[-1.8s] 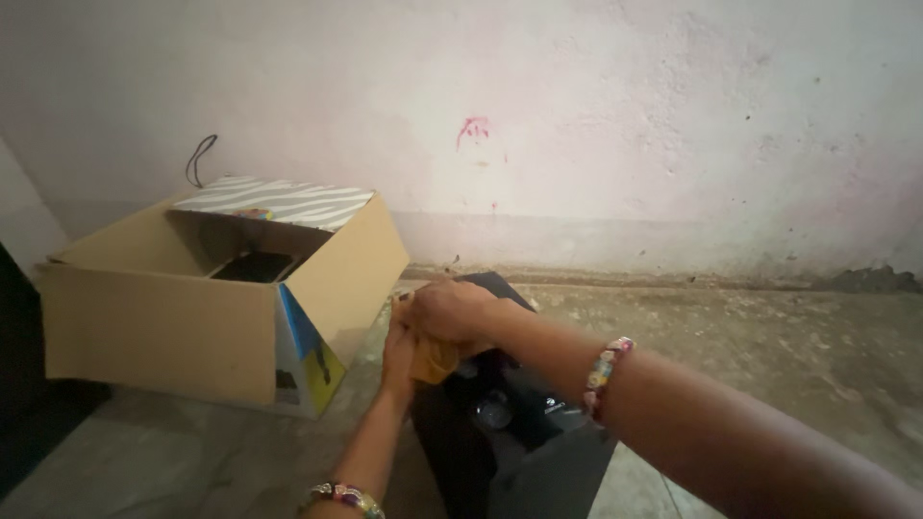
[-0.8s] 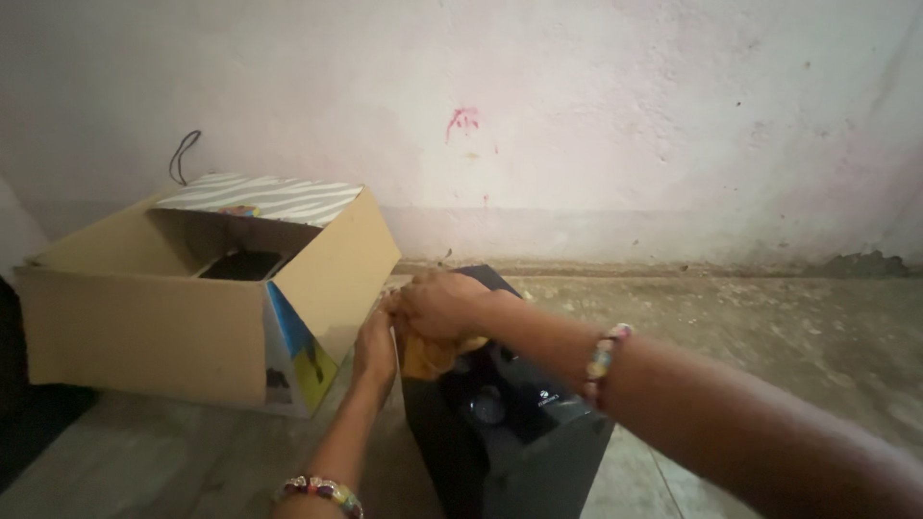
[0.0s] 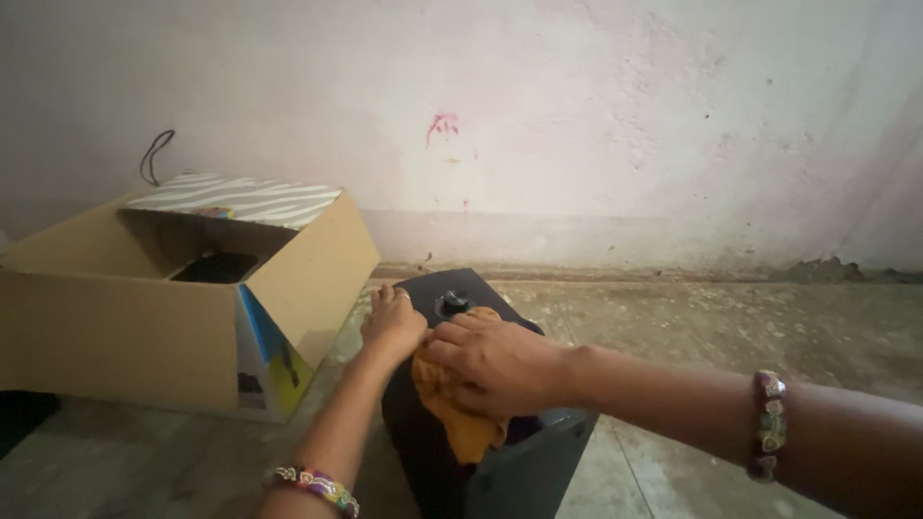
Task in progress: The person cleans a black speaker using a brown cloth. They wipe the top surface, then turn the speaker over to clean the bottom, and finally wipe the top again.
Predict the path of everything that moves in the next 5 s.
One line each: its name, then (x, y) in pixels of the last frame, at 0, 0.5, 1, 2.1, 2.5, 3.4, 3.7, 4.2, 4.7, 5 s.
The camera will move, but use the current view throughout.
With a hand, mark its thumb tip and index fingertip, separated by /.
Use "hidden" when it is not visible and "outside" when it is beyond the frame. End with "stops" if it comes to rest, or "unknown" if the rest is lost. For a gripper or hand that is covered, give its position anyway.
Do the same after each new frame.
brown cloth: (464, 404) (487, 409) (495, 408) (499, 430) (507, 433) (600, 365) (534, 322) (536, 345) (557, 356) (577, 374)
left hand: (414, 315)/(398, 289) (441, 308)/(446, 290) (447, 302)/(440, 276) (445, 306)/(437, 282) stops
right hand: (450, 393)/(426, 354) (477, 408)/(441, 373) (492, 417)/(447, 389) (503, 472)/(466, 423) (516, 471)/(482, 434) (590, 382)/(563, 368) (526, 326)/(534, 305) (526, 361)/(530, 347) (562, 375)/(536, 346) (587, 398)/(557, 375)

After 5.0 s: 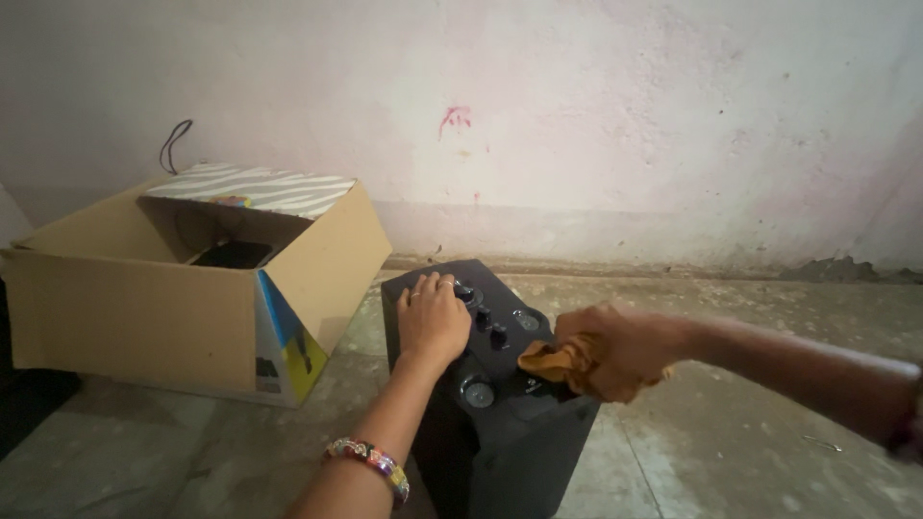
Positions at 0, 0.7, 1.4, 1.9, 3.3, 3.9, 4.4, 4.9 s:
brown cloth: (577, 365) (513, 271) (466, 272) (472, 270) (462, 283) (479, 275) (559, 321) (486, 246)
left hand: (454, 297)/(446, 276) (459, 298)/(447, 277) (455, 298)/(445, 284) (453, 297)/(443, 278) (449, 297)/(423, 269) (446, 296)/(430, 278) (444, 294)/(429, 279) (421, 292)/(391, 274)
right hand: (586, 389)/(557, 365) (486, 254)/(493, 225) (469, 288)/(463, 263) (479, 282)/(478, 260) (471, 290)/(459, 279) (471, 287)/(466, 280) (528, 294)/(533, 315) (478, 228)/(486, 221)

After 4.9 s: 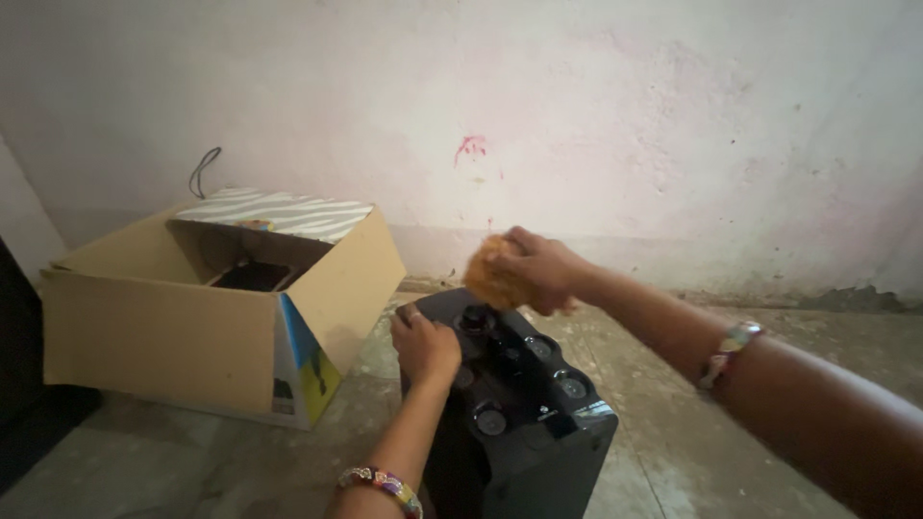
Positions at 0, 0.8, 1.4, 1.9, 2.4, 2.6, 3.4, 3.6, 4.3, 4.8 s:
brown cloth: (502, 278) (423, 297) (492, 295) (616, 310) (508, 308) (501, 306) (555, 326) (579, 337) (485, 277) (411, 312)
left hand: (436, 321)/(408, 302) (425, 316)/(395, 314) (426, 317)/(395, 315) (428, 319)/(397, 316) (428, 320)/(396, 317) (426, 319)/(394, 317) (425, 317)/(403, 307) (425, 316)/(403, 305) (423, 316)/(392, 302) (419, 317)/(386, 301)
right hand: (494, 261)/(502, 253) (414, 309)/(400, 301) (496, 310)/(480, 310) (579, 324)/(592, 323) (478, 291)/(483, 284) (477, 297)/(484, 295) (525, 322)/(526, 325) (559, 339)/(537, 333) (470, 260)/(473, 240) (402, 311)/(398, 300)

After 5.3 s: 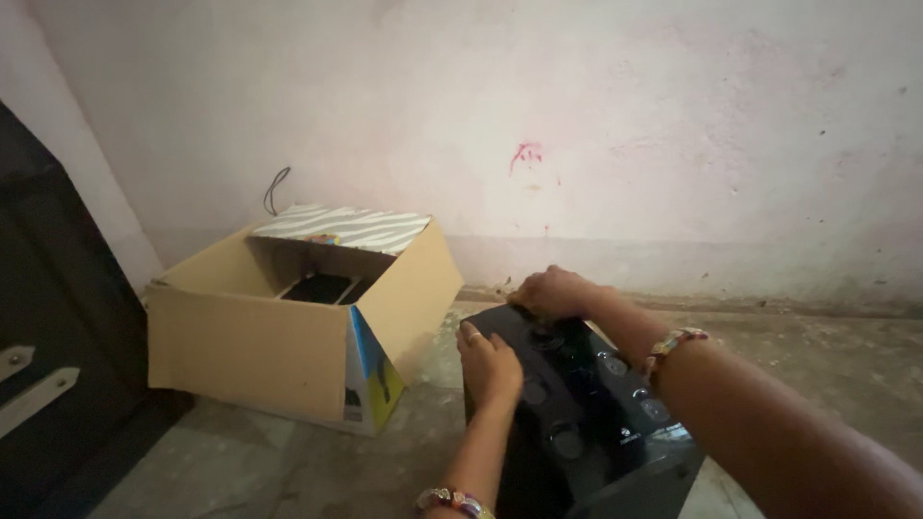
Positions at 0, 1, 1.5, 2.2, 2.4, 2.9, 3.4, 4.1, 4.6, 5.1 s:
brown cloth: (534, 310) (667, 329) (537, 326) (551, 319) (544, 327) (554, 323) (561, 312) (526, 325) (557, 319) (613, 330)
right hand: (519, 312)/(512, 304) (621, 326)/(637, 323) (541, 348)/(518, 324) (539, 306)/(536, 300) (536, 333)/(519, 312) (551, 324)/(536, 310) (546, 309)/(533, 299) (521, 328)/(530, 316) (535, 318)/(519, 307) (570, 335)/(581, 341)

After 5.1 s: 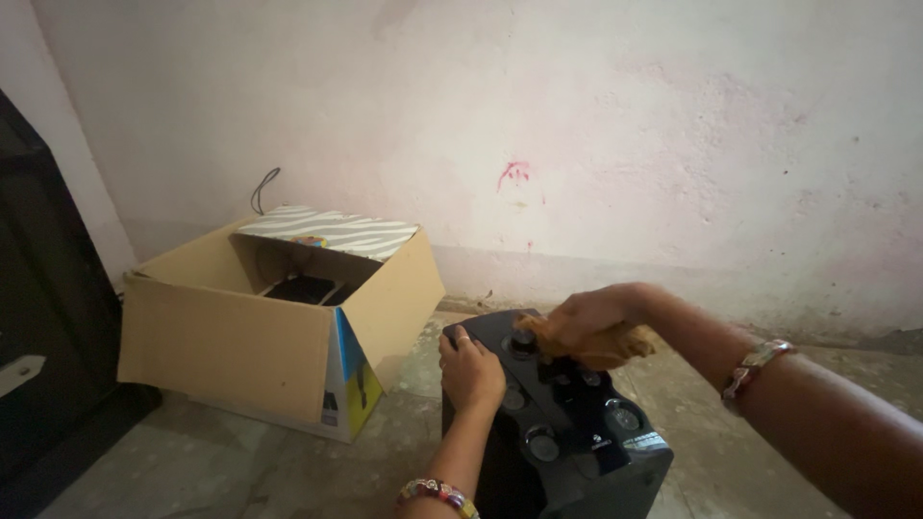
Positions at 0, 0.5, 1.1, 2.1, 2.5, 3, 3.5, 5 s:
brown cloth: (591, 343) (553, 352) (558, 354) (595, 353) (560, 344) (598, 364) (579, 369) (502, 315)
right hand: (550, 346)/(560, 352) (514, 358)/(504, 344) (505, 345)/(506, 343) (558, 333)/(566, 330) (530, 343)/(525, 336) (545, 350)/(542, 347) (528, 353)/(527, 348) (483, 297)/(479, 285)

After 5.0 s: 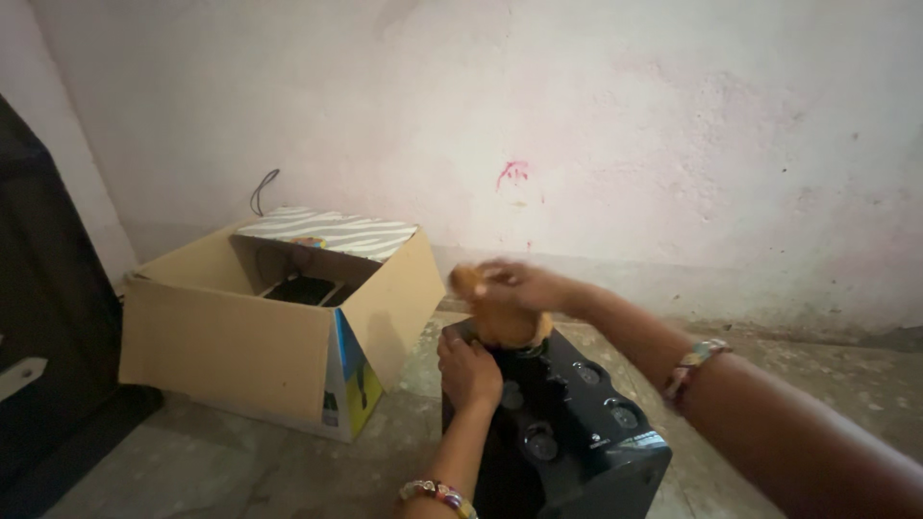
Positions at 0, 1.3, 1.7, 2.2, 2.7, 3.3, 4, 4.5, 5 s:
brown cloth: (503, 313) (602, 362) (674, 372) (624, 376) (635, 383) (625, 395) (680, 436) (680, 430) (597, 454)
right hand: (484, 295)/(480, 283) (576, 365)/(608, 379) (636, 364)/(640, 351) (570, 354)/(568, 349) (578, 373)/(578, 360) (572, 363)/(584, 373) (603, 407)/(617, 400) (601, 417)/(614, 418) (521, 458)/(524, 447)

